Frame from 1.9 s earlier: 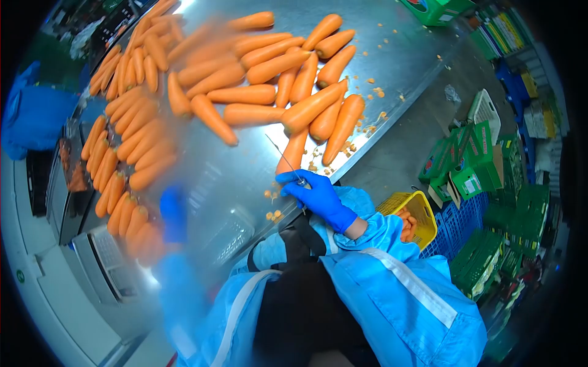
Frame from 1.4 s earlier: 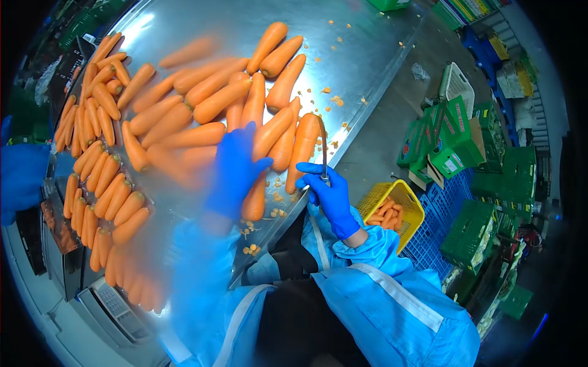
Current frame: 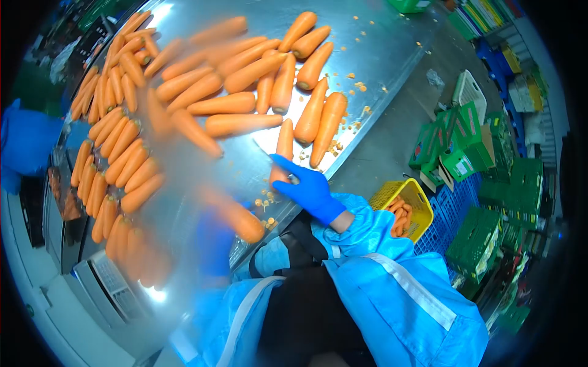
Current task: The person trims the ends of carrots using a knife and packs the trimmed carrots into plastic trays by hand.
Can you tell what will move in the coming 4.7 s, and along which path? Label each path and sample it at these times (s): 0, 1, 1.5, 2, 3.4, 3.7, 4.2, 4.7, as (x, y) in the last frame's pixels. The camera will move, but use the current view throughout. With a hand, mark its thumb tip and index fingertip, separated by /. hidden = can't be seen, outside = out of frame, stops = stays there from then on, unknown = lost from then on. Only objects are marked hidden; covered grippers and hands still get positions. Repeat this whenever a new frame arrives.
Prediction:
curved knife: (280, 168) (296, 205) (295, 208) (295, 192) (240, 181) (222, 184) (207, 173) (236, 180)
carrot: (234, 216) (273, 207) (279, 212) (275, 223) (197, 241) (156, 240) (174, 207) (177, 200)
carrot: (283, 149) (269, 181) (276, 185) (273, 193) (201, 210) (200, 212) (188, 211) (190, 208)
left hand: (210, 206)/(224, 191) (281, 196)/(270, 176) (283, 195)/(275, 179) (281, 198)/(272, 190) (171, 238)/(174, 202) (160, 232)/(142, 223) (194, 225)/(166, 198) (200, 222)/(167, 195)
right hand: (278, 187)/(278, 156) (320, 207)/(320, 196) (316, 212)/(320, 201) (320, 197)/(322, 185) (228, 225)/(229, 197) (215, 213)/(221, 195) (206, 195)/(210, 193) (238, 203)/(234, 198)

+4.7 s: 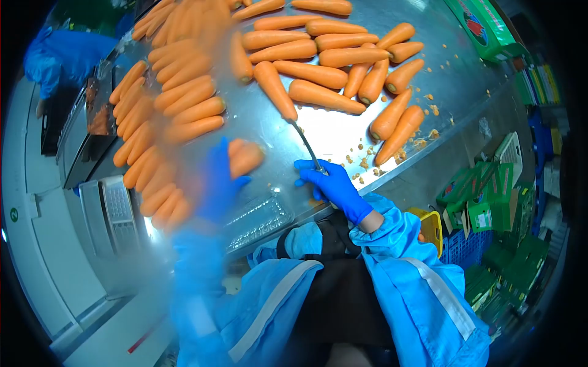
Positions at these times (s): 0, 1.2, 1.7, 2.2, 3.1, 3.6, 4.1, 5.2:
curved knife: (310, 150) (338, 171) (341, 165) (339, 163) (342, 165) (343, 164) (342, 163) (349, 160)
carrot: (233, 149) (204, 144) stops
carrot: (244, 161) (220, 154) stops
plastic tray with two carrots: (173, 210) (173, 210) (166, 196) (160, 182) (159, 186) (173, 196) (161, 193) (80, 127)
left hand: (247, 179)/(226, 139) (214, 214)/(194, 199) unknown
right hand: (306, 173)/(299, 167) (334, 194)/(329, 185) (331, 185)/(326, 184) (331, 184)/(326, 185) (334, 186)/(328, 184) (333, 186)/(328, 184) (332, 186)/(327, 186) (334, 181)/(330, 185)

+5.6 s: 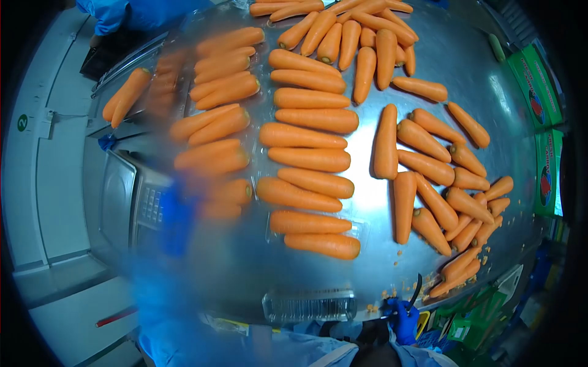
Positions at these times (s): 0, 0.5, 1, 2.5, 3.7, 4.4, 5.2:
curved knife: (416, 292) (411, 293) (409, 295) (409, 296) (408, 296) (426, 301) (456, 272)
carrot: (430, 231) (430, 231) (430, 231) (430, 231) (430, 231) (430, 231) (399, 265)
clear plastic tray: hidden (312, 309) (317, 310) (247, 267) (238, 262) hidden hidden
clear plastic tray: hidden (322, 320) (330, 324) (332, 307) stops
left hand: (201, 190)/(197, 180) (305, 301)/(311, 296) (305, 308)/(309, 302) (267, 273)/(270, 265) (262, 279)/(264, 272) (428, 271)/(445, 262) (414, 258)/(425, 248)
right hand: (399, 302)/(392, 304) (396, 308)/(390, 306) (397, 310)/(392, 305) (396, 310)/(392, 305) (396, 310)/(392, 305) (416, 315)/(413, 308) (447, 281)/(476, 270)

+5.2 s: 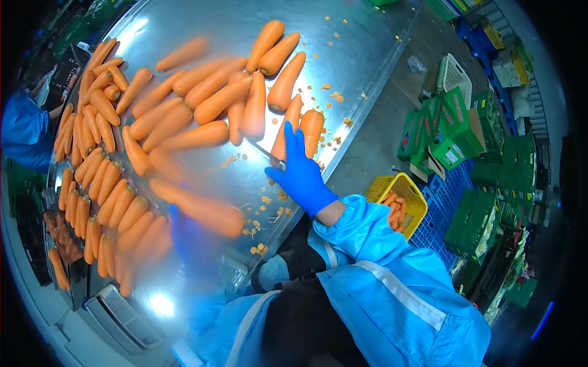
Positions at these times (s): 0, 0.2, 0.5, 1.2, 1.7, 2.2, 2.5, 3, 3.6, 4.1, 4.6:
curved knife: (266, 154) (263, 154) (279, 166) (300, 211) (277, 242) (264, 259) (297, 202) (266, 242) hidden hidden (203, 179)
carrot: (202, 209) (230, 221) (238, 223) (245, 223) (235, 245) (250, 266) (243, 275) (241, 278) (237, 248) (227, 248) (208, 269)
carrot: (288, 127) (288, 127) (285, 137) (274, 207) (248, 242) (241, 241) (239, 249) (258, 260) (408, 210) hidden hidden
left hand: (171, 204)/(190, 183) (195, 212)/(210, 192) (204, 214)/(226, 197) (220, 210)/(234, 198) (259, 251)/(234, 228) (259, 252)/(252, 244) (250, 259)/(242, 242) (246, 272)/(257, 243) (234, 242)/(235, 219) (221, 241)/(216, 225) (201, 261)/(189, 248)
right hand: (272, 169)/(291, 126) (267, 166)/(287, 126) (273, 178)/(290, 139) (287, 250)/(285, 201) (295, 254)/(290, 235) (291, 253)/(288, 243) (303, 231)/(302, 219) (253, 262)/(241, 227) (409, 204)/(417, 190) (267, 198)/(263, 175) (197, 192)/(197, 166)

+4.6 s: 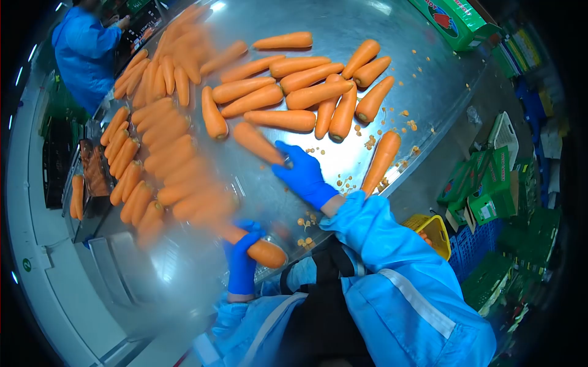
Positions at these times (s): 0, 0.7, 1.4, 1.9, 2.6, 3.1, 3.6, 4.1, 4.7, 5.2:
curved knife: (283, 159) (331, 245) (373, 219) (301, 209) (222, 206) (168, 235) (179, 228) (225, 223) (253, 217) (264, 211)
carrot: (254, 246) (279, 257) (266, 255) (258, 250) (169, 257) (180, 267) (177, 268) (179, 259) (179, 262) (168, 248)
carrot: (258, 144) (308, 261) (295, 257) (261, 229) (202, 231) (162, 251) (163, 250) (165, 248) (170, 251) (160, 238)
clear plastic tray: hidden hidden hidden hidden (157, 270) (157, 270) (157, 270) (164, 260) (170, 260) (162, 246)
left hand: (255, 234)/(244, 219) (313, 263)/(305, 254) (297, 273)/(289, 249) (219, 230)/(233, 206) (169, 265)/(158, 259) (180, 271)/(166, 266) (169, 273)/(153, 269) (167, 259)/(152, 247) (179, 264)/(155, 252) (186, 253)/(167, 241)
right hand: (274, 169)/(280, 145) (351, 255)/(354, 242) (370, 227)/(370, 219) (289, 255)/(284, 214) (217, 232)/(223, 229) (163, 256)/(162, 237) (187, 247)/(183, 236) (232, 246)/(227, 238) (257, 242)/(253, 234) (267, 239)/(262, 229)

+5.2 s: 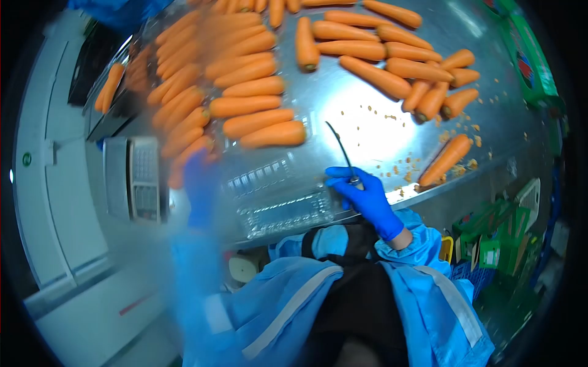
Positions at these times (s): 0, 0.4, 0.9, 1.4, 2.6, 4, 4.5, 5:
curved knife: (345, 154) (377, 167) (407, 161) (392, 168) (344, 174) (456, 133) (416, 181) (402, 158)
carrot: (307, 44) (307, 44) (305, 41) (186, 108) (119, 201) (364, 161) (376, 148) (360, 135)
left hand: (222, 175)/(207, 155) (266, 178)/(265, 173) (315, 54)/(295, 48) (174, 131)/(183, 123) (110, 207)/(111, 224) (362, 159)/(378, 150) (369, 144)/(376, 137) (357, 141)/(357, 125)
right hand: (337, 185)/(333, 173) (367, 194)/(363, 181) (400, 181)/(397, 172) (387, 188)/(385, 177) (346, 201)/(343, 187) (433, 156)/(421, 143) (395, 189)/(414, 140) (394, 184)/(406, 157)

